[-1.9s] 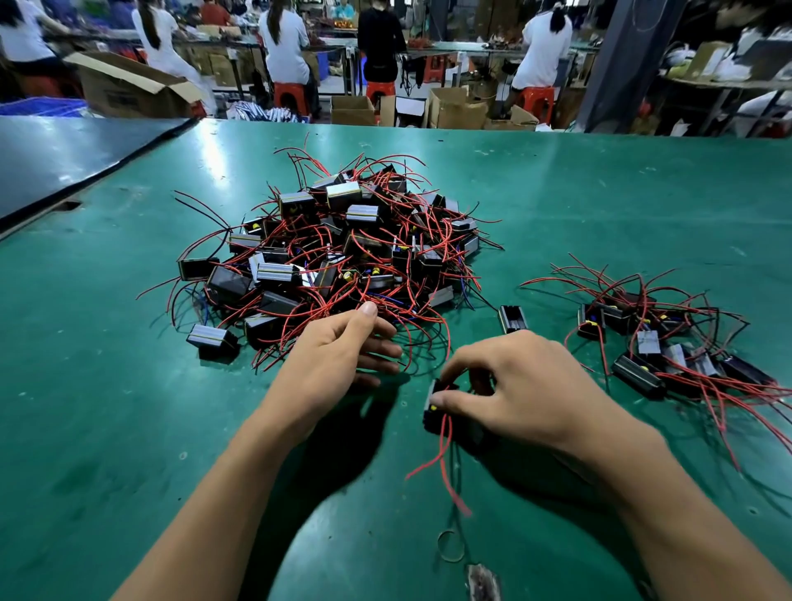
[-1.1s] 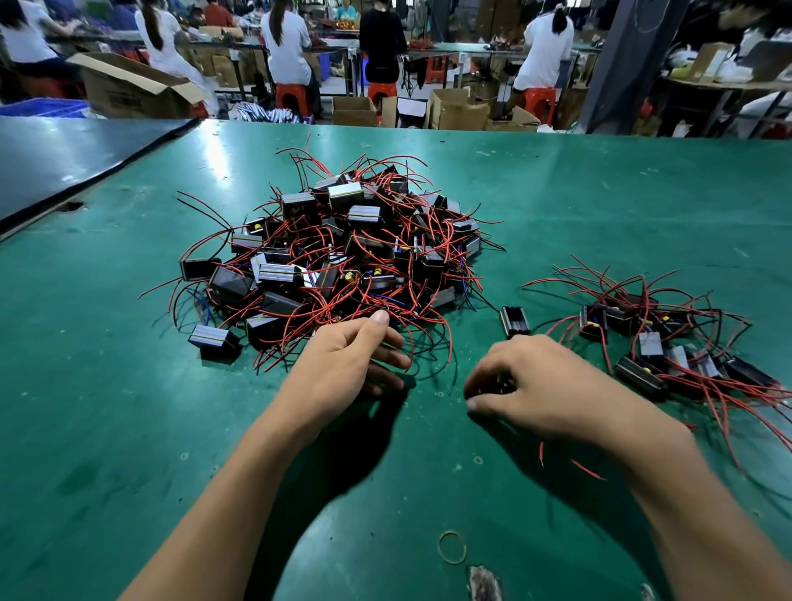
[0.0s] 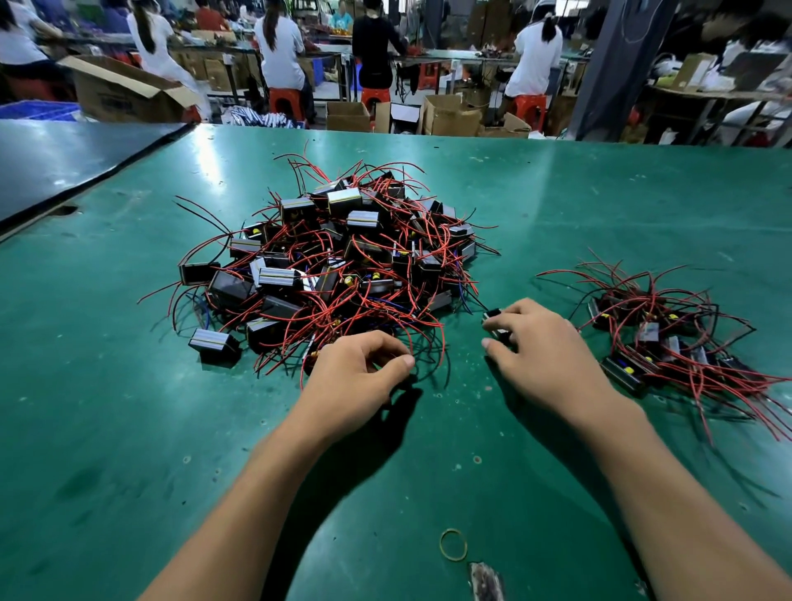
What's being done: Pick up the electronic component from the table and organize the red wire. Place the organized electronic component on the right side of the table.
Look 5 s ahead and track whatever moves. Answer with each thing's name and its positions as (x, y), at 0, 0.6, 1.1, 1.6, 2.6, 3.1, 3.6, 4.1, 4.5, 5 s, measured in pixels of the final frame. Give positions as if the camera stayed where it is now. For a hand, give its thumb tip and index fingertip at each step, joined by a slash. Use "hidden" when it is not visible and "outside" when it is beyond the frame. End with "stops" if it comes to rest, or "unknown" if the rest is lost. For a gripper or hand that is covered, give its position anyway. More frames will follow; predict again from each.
black ribbed metal casing: (497, 323) (487, 302) stops
black component with red wires: (428, 265) (428, 265) (415, 269) (403, 272) (402, 378) (404, 375) (402, 377) (410, 394) (420, 379) (402, 338)
black component with red wires: (344, 201) (344, 201) (344, 201) (344, 201) (340, 205) (393, 184) (433, 79) (482, 384) (473, 395) (477, 396)
left hand: (410, 355)/(411, 358) (414, 365)/(411, 359) (400, 333)/(389, 348) (385, 322)/(391, 326) (407, 350)/(410, 355) (407, 376)/(414, 359) (403, 376)/(414, 356) (415, 375)/(423, 372) (426, 358)/(423, 356) (400, 314)/(398, 313)
right hand: (483, 336)/(483, 323) (451, 332)/(445, 326) (368, 251)/(394, 253) (405, 277)/(406, 264) (357, 230)/(368, 214) (407, 173)/(410, 175) (462, 98)/(443, 85) (496, 382)/(480, 358) (477, 375)/(459, 357) (484, 366)/(470, 344)

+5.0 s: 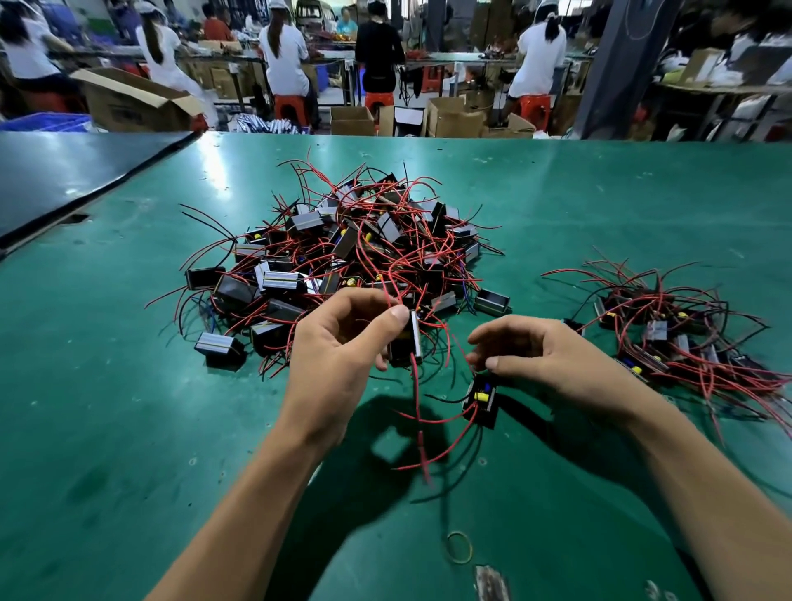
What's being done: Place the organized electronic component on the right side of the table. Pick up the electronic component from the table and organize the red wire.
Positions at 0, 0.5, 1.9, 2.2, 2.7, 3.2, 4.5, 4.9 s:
black component with red wires: (405, 338) (380, 328) hidden hidden hidden hidden hidden hidden
left hand: (402, 315)/(400, 314) (369, 305)/(363, 311) (450, 391)/(445, 369) (457, 395)/(457, 386) (434, 350)/(429, 369) (438, 356)/(441, 364) (422, 335)/(427, 343) (428, 346)/(432, 333)
right hand: (488, 366)/(474, 344) (466, 391)/(456, 378) (474, 404)/(471, 391) (477, 387)/(473, 380) (485, 360)/(485, 348) (468, 350)/(460, 367) (467, 353)/(456, 346) (467, 339)/(448, 344)

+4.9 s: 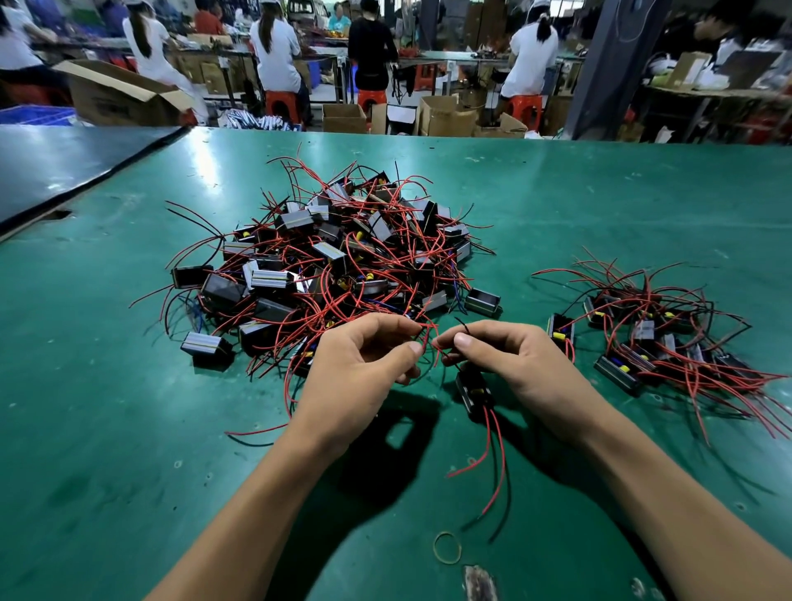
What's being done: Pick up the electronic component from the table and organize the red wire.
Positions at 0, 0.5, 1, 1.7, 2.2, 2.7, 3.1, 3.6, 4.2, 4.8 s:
black component with red wires: (475, 392) (475, 393) (474, 392) (470, 401) (469, 400) (472, 407) (466, 404) stops
left hand: (417, 347)/(421, 333) (436, 365)/(433, 349) (399, 332)/(397, 331) (415, 337)/(419, 334) (398, 325)/(404, 331) (423, 342)/(431, 338) (424, 345)/(433, 332) (431, 341)/(437, 335) (431, 338)/(432, 339) (426, 333)/(423, 337)
right hand: (456, 339)/(437, 344) (447, 349)/(439, 346) (448, 351)/(446, 349) (461, 329)/(441, 335) (460, 323)/(437, 336) (438, 343)/(442, 343) (433, 344)/(433, 354) (437, 336)/(427, 355) (433, 352)/(428, 349) (429, 349)/(428, 352)

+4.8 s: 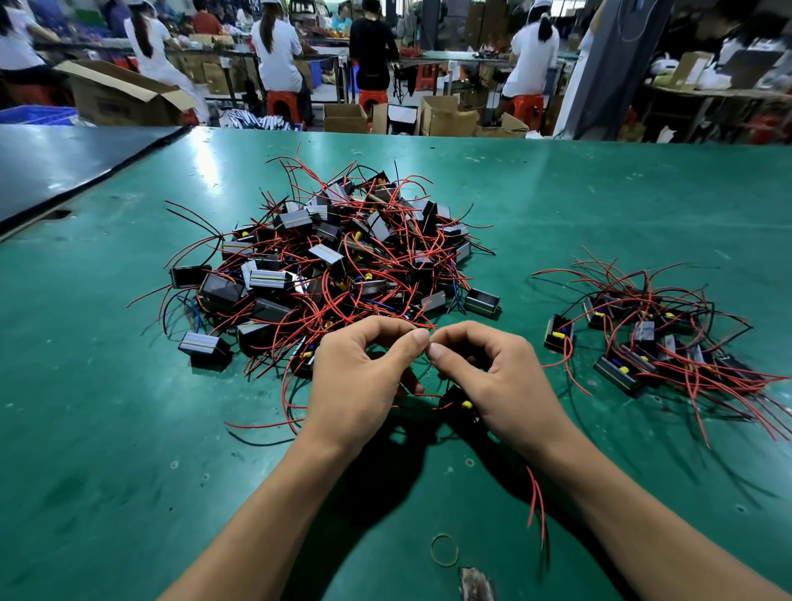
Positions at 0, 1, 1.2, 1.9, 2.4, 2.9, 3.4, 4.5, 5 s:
left hand: (425, 333)/(423, 337) (420, 331)/(419, 344) (402, 320)/(403, 331) (426, 354)/(427, 352) (431, 354)/(427, 357) (426, 353)/(425, 354) (401, 332)/(408, 320) (421, 340)/(427, 333) (428, 340)/(433, 330)
right hand: (428, 348)/(427, 352) (435, 344)/(435, 351) (451, 334)/(453, 342) (434, 358)/(429, 357) (434, 351)/(433, 353) (437, 344)/(441, 349) (457, 328)/(453, 336) (435, 341)/(426, 348) (435, 337)/(421, 348)

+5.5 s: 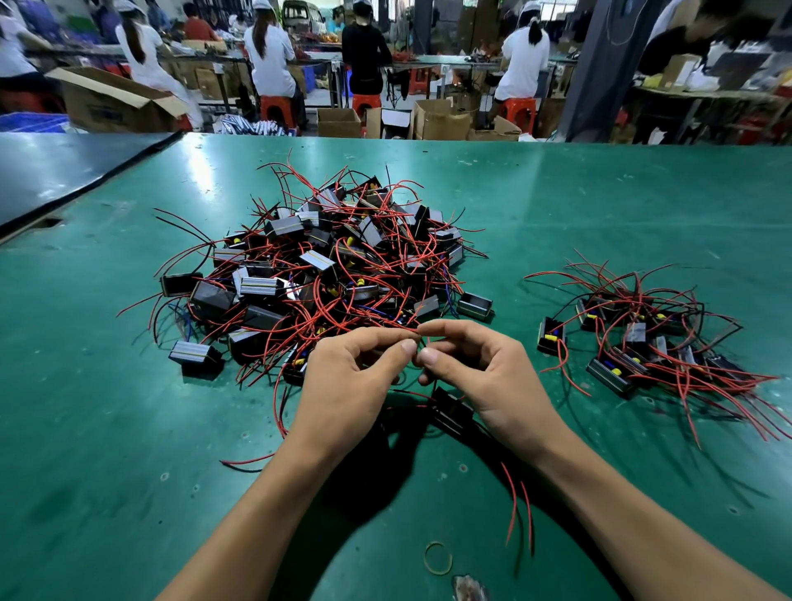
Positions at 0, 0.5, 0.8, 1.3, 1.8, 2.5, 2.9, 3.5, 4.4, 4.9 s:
left hand: (410, 344)/(418, 336) (412, 345)/(421, 340) (412, 349)/(422, 343) (416, 350)/(425, 345) (404, 347)/(418, 344) (411, 351)/(421, 352) (407, 348)/(415, 348) (410, 350)/(419, 352) (406, 348)/(413, 348) (414, 351)/(422, 344)
right hand: (424, 356)/(419, 334) (420, 359)/(417, 335) (418, 344)/(419, 352) (422, 333)/(432, 356) (417, 347)/(420, 349) (420, 344)/(421, 337) (416, 345)/(413, 333) (424, 345)/(420, 336) (423, 351)/(421, 337) (428, 336)/(428, 355)

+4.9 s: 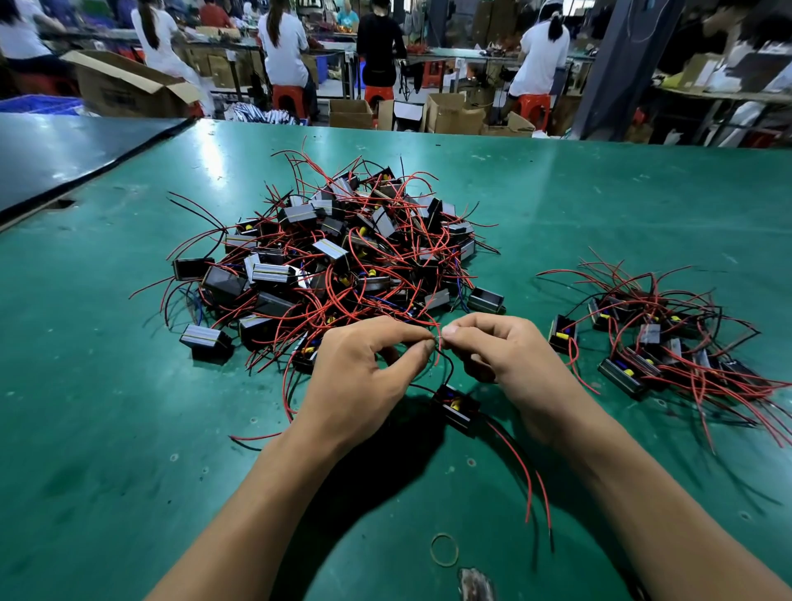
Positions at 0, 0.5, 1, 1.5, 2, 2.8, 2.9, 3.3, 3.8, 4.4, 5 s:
left hand: (426, 344)/(434, 338) (393, 330)/(402, 329) (412, 399)/(417, 383) (411, 376)/(406, 368) (415, 373)/(417, 348) (404, 350)/(405, 337) (401, 349)/(401, 334) (404, 356)/(402, 344) (440, 386)/(437, 378) (442, 379)/(441, 357) (414, 354)/(431, 345)
right hand: (440, 330)/(440, 349) (469, 326)/(452, 328) (452, 367)/(448, 372) (459, 379)/(465, 375) (426, 380)/(421, 367) (450, 380)/(453, 380) (452, 378)/(456, 380) (451, 377)/(449, 374) (445, 364)/(446, 368) (457, 351)/(457, 351) (446, 369)/(452, 350)

